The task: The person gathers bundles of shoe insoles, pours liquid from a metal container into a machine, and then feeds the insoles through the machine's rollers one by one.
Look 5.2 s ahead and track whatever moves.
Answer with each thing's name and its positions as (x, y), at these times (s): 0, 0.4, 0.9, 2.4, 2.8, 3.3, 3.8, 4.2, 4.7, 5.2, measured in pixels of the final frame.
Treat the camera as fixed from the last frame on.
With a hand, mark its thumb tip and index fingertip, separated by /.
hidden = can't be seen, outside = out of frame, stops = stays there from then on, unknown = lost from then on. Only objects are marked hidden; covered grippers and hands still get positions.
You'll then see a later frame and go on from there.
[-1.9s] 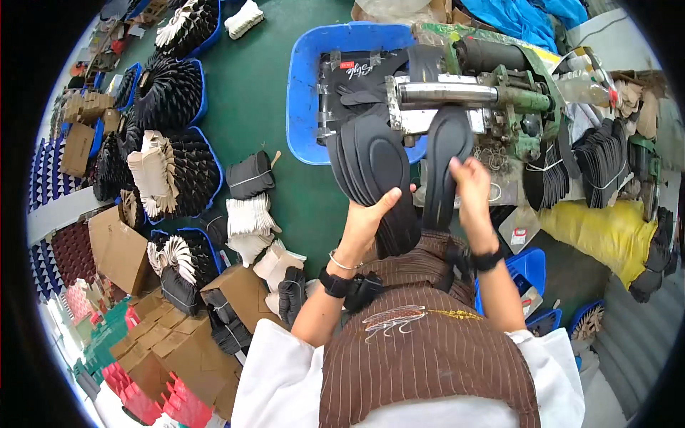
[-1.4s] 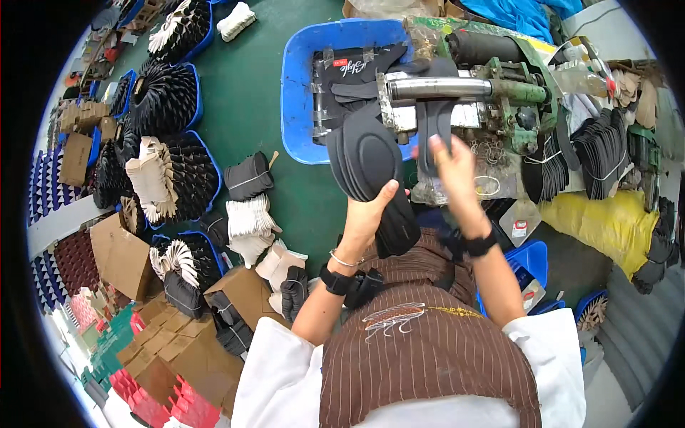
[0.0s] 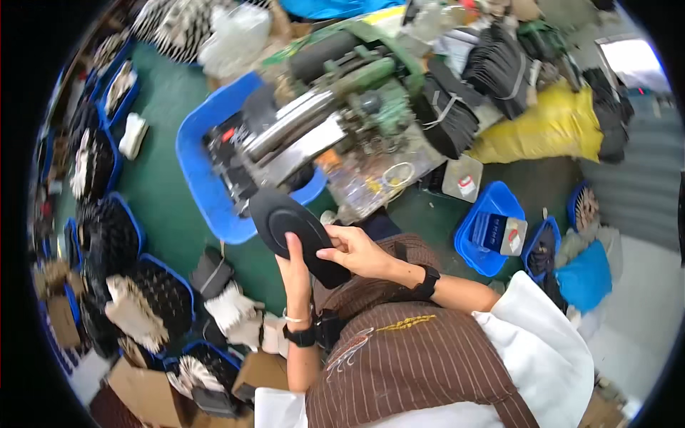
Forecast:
small tied bundle of dark insoles: (444, 118) (444, 118) (453, 108) (574, 85) (572, 94) (548, 98) (481, 74) (465, 58) stops
large tied bundle of dark insoles: (498, 71) (498, 71) (498, 71) (498, 71) (498, 71) (498, 71) (498, 71) (513, 61) (567, 74) (523, 83)
black insole: (298, 235) (494, 150) (492, 110) (482, 111) (482, 111) (482, 111) (482, 111) (482, 111) (482, 111) hidden
left hand: (288, 228)/(296, 213) (400, 207)/(392, 185) (438, 147)/(459, 123) (512, 145)/(481, 110) (476, 134)/(444, 120) (424, 128)/(414, 129) (410, 82)/(405, 93) (423, 119)/(396, 124) (545, 117)/(517, 79) (530, 110)/(544, 64)
right hand: (318, 247)/(313, 232) (494, 159)/(493, 152) (496, 123)/(495, 119) (540, 121)/(522, 91) (541, 147)/(530, 104) (517, 126)/(510, 111) (497, 104)/(511, 73) (518, 87)/(527, 68) (597, 91)/(600, 82) (523, 155)/(517, 145)

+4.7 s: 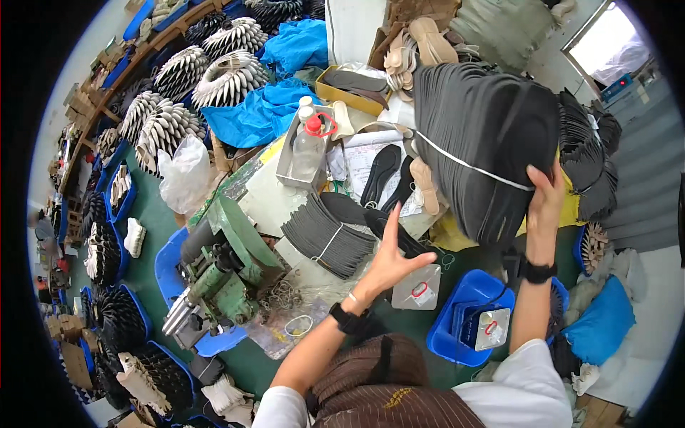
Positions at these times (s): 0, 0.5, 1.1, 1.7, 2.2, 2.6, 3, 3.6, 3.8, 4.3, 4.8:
large tied bundle of dark insoles: (487, 150) (399, 212) (348, 276) (344, 274) (346, 269) (346, 296) (378, 241) (347, 266) (354, 268) (349, 264) (311, 244)
thick stack of black insoles: hidden hidden hidden hidden hidden (341, 247) (304, 330) (448, 249) (441, 257) (392, 259) (349, 243)
left hand: (429, 257)/(393, 206) (348, 296)/(367, 212) (327, 327)/(347, 294) (327, 269)/(306, 256) (328, 264)/(314, 246) (340, 263)/(331, 240) (343, 264)/(339, 237) (315, 304)/(298, 305) (313, 295)/(318, 299) (314, 262)/(295, 270) (289, 230)/(271, 246)
right hand: (527, 171)/(539, 142) (403, 311)/(407, 291) (359, 270)/(377, 204) (343, 270)/(353, 205) (350, 251)/(347, 193) (365, 276)/(349, 219) (345, 334)/(293, 310) (474, 242)/(486, 213) (471, 254)/(473, 228) (401, 247)/(413, 211) (346, 236)/(368, 180)

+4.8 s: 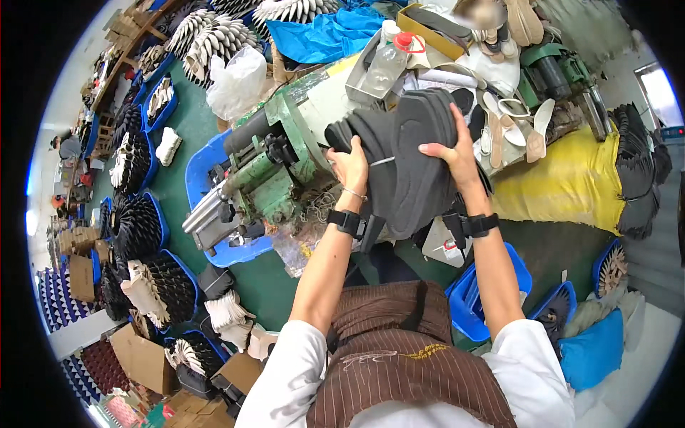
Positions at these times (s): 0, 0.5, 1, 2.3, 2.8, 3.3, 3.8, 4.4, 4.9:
large tied bundle of dark insoles: (371, 160) (385, 162) (401, 164) stops
thick stack of black insoles: (421, 160) (355, 146) (185, 270) (193, 301) (202, 302) (209, 289) (211, 287) (214, 292) (224, 292)
black insole: hidden hidden hidden (246, 257) (230, 240) hidden hidden hidden hidden
left hand: (356, 137)/(329, 152) (395, 240)/(317, 182) (221, 333)/(165, 262) (168, 309)/(182, 292) (180, 314)/(195, 294) (205, 315)/(213, 288) (204, 308)/(209, 285) (209, 308)/(212, 285) (213, 309)/(216, 285)
right hand: (423, 150)/(452, 107) (371, 215)/(443, 130) (205, 321)/(216, 263) (244, 250)/(248, 234) (226, 232)/(231, 237) (219, 284)/(219, 280) (236, 250)/(236, 254) (237, 267)/(238, 275) (241, 267)/(244, 268)

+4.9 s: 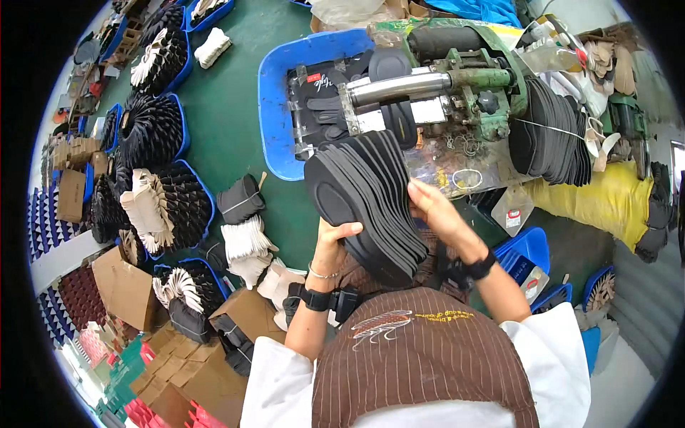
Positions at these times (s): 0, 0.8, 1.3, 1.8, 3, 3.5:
thick stack of black insoles: (366, 205) (368, 199) (370, 198) (374, 191) (379, 185) (376, 183)
left hand: (354, 228)/(351, 194) (363, 217)/(352, 182) (369, 211)/(343, 171) (370, 205)/(347, 170) (373, 192)/(361, 171) (368, 190)/(360, 174)
right hand: (410, 175)/(396, 178) (414, 165)/(402, 165) (424, 151)/(421, 161) (421, 142)/(415, 143) (424, 151)/(415, 157) (420, 138)/(415, 137)

